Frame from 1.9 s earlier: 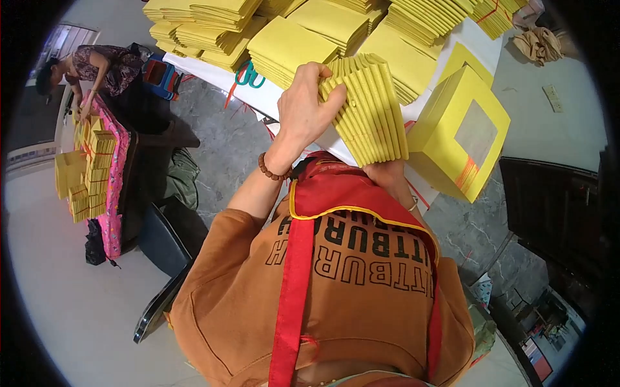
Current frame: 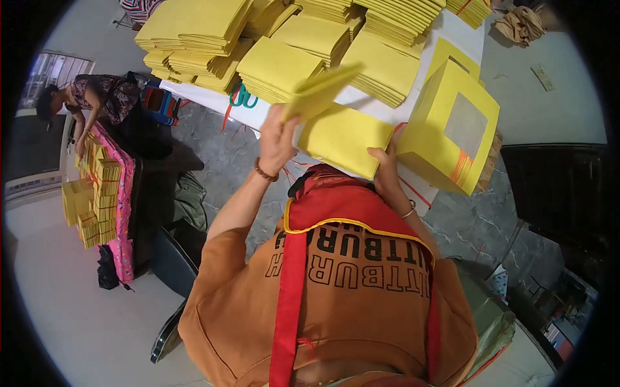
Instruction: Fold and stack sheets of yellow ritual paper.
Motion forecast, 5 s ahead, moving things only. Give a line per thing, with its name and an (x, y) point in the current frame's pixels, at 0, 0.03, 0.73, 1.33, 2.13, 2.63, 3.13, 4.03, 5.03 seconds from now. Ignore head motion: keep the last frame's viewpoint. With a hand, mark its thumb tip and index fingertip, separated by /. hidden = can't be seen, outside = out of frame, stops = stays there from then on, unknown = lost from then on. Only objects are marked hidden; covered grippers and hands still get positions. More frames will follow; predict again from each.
thick bundle of folded yellow paper: (346, 138) (344, 140) (479, 116) (432, 103) (347, 68) (342, 65) (293, 30) stops
thin bunch of folded yellow paper: (320, 92) (308, 88) (352, 139) (353, 122) stops
left hand: (298, 119)/(300, 109) (287, 117)/(289, 108) (328, 153)/(341, 138) (345, 115)/(352, 102) (270, 66)/(294, 58) (320, 73)/(314, 60) (272, 26)/(286, 28) (271, 12)/(278, 14) (258, 33)/(242, 37)
right hand: (370, 149)/(381, 128) (369, 150)/(383, 129) (510, 171)/(501, 144) (471, 150)/(461, 132) (380, 94)/(385, 81) (371, 90)/(387, 77) (337, 45)/(355, 46) (298, 43)/(325, 45) (295, 58)/(319, 51)

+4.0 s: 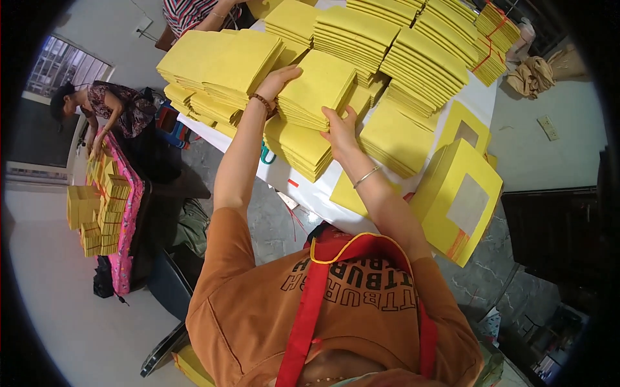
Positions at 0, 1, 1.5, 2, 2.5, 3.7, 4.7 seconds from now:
left hand: (298, 68)/(303, 69) (283, 90)/(265, 88) (369, 172)/(372, 158) (421, 186)/(426, 175) (430, 241)/(447, 225) (439, 221)/(436, 220) (433, 241)/(448, 234)
right hand: (322, 107)/(345, 107) (318, 129)/(340, 117) (476, 225)/(476, 201) (490, 229)/(492, 211) (472, 235)/(465, 224) (464, 243)/(462, 230) (464, 235)/(465, 223)

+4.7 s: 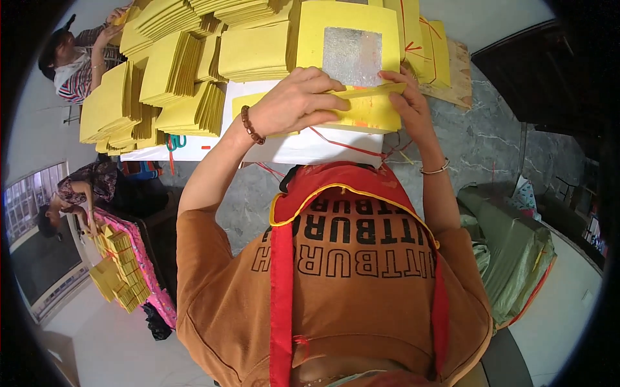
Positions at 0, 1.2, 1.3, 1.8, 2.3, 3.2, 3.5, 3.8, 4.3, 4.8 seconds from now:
yellow ritual paper sheet: (349, 60) (348, 66) (345, 65) (347, 62) (345, 61) (341, 65) (286, 42) (255, 115) (267, 116) (244, 105)
left hand: (333, 120)/(347, 102) (309, 80)/(305, 82) (313, 66)/(315, 67) (311, 65)/(297, 46) (368, 123)/(379, 74) (355, 101)/(369, 77) (278, 77)/(284, 40) (261, 127)/(266, 107) (276, 145)/(283, 116) (331, 124)/(340, 103)
right hand: (388, 96)/(381, 83) (380, 96)/(380, 82) (386, 84)/(390, 64) (385, 87)/(392, 68) (385, 90)/(389, 74) (394, 108)/(390, 85) (421, 86)/(424, 61) (396, 92)/(397, 71) (388, 97)/(386, 82) (383, 97)/(380, 87)

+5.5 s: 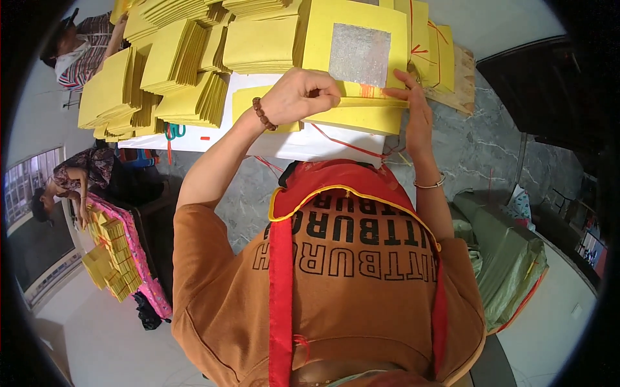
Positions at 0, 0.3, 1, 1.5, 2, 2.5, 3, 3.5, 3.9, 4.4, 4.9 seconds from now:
yellow ritual paper sheet: (356, 56) (357, 56) (355, 82) (355, 67) (355, 62) (355, 66) (314, 39) (266, 109) (264, 109) (255, 96) (255, 96)
left hand: (332, 102)/(330, 103) (331, 98)/(332, 101) (301, 108)/(326, 100) (321, 64)/(305, 73) (332, 70)/(322, 42) (350, 115)/(361, 77) (277, 65)/(292, 35) (270, 134)/(276, 109) (281, 133)/(285, 115) (337, 126)/(350, 104) (343, 107)/(345, 102)
right hand: (414, 90)/(386, 90) (402, 98)/(388, 91) (384, 123)/(381, 108) (391, 91)/(396, 70) (391, 89)/(396, 73) (364, 131)/(373, 101) (401, 105)/(418, 75) (389, 109)/(388, 90) (389, 107)/(386, 94) (387, 103)/(384, 95) (401, 97)/(384, 93)

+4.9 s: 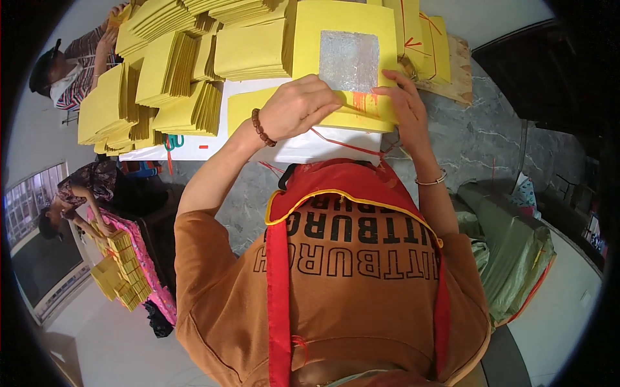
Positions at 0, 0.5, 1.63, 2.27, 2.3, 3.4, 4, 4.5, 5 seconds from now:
yellow ritual paper sheet: (346, 61) (346, 59) (346, 61) (346, 57) (344, 57) (345, 55) (345, 52) (346, 54) (326, 50)
left hand: (334, 108)/(336, 103) (331, 97)/(329, 94) (329, 133)/(349, 108) (310, 105)/(322, 72) (306, 103)/(319, 69) (310, 55)/(300, 62) (352, 121)/(358, 73) (343, 103)/(357, 74) (316, 71)/(332, 41)
right hand: (394, 93)/(376, 91) (412, 98)/(378, 92) (386, 101)/(379, 97) (380, 97)/(381, 84) (379, 97)/(382, 84) (382, 75)/(389, 57) (382, 72)/(389, 56) (360, 121)/(365, 93) (419, 79)/(422, 53)

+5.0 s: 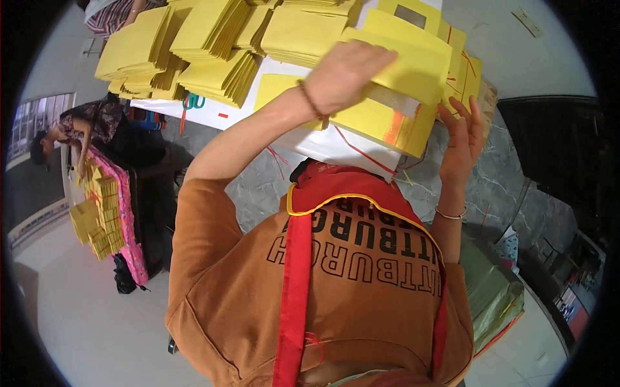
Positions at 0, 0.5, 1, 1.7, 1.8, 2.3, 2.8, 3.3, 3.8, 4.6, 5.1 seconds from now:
yellow ritual paper sheet: (395, 66) (294, 101) (298, 99) (296, 86) stops
yellow ritual paper sheet: hidden (395, 80) (395, 80) (396, 79) (395, 79) (396, 77) (399, 74) (390, 91) (391, 76) stops
left hand: (367, 78)/(393, 56) (290, 117)/(307, 97) (295, 101)/(307, 78) (375, 124)/(379, 118) (377, 121)/(377, 117) (373, 113)/(372, 112) (355, 126)/(384, 85) (333, 102)/(358, 96) (355, 65)/(350, 74) (385, 129)/(408, 94) (379, 125)/(401, 94)
right hand: (457, 118)/(466, 96) (431, 117)/(429, 105) (416, 122)/(416, 113) (424, 119)/(415, 114) (425, 117)/(414, 113) (431, 136)/(420, 113) (418, 121)/(420, 111) (413, 137)/(413, 125) (420, 101)/(431, 83) (422, 92)/(433, 79) (388, 134)/(401, 108)

